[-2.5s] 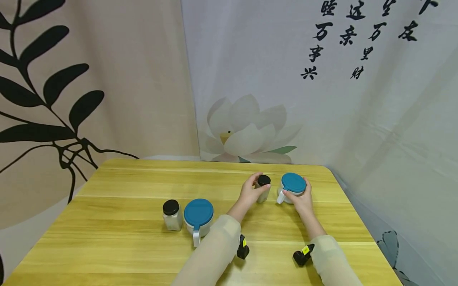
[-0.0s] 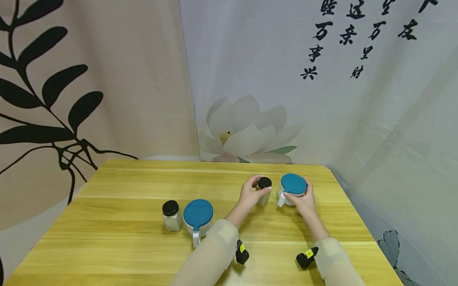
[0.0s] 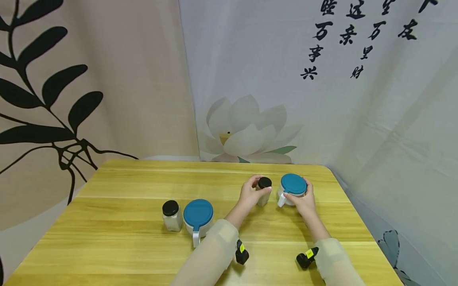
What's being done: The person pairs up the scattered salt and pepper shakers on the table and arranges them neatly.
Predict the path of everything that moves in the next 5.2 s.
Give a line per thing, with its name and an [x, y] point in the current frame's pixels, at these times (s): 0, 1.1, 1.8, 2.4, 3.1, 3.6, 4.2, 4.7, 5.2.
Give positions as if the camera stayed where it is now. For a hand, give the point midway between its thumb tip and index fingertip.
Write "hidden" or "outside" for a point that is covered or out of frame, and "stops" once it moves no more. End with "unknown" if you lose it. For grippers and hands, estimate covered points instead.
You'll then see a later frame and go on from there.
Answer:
glass shaker with black lid: [264, 191] [261, 194] [259, 196] [256, 200] [253, 206] [252, 211] [248, 213] [247, 215] [247, 217]
white seasoning pot with blue lid: [293, 189] [293, 195] [293, 198] [291, 202] [290, 208] [287, 211] [282, 214] [278, 216] [276, 219]
left hand: [264, 181] [262, 185] [259, 187] [256, 192] [254, 198] [253, 203] [248, 204] [248, 207] [246, 209]
right hand: [290, 185] [292, 189] [291, 194] [290, 198] [288, 202] [285, 206] [281, 208] [276, 210] [275, 213]

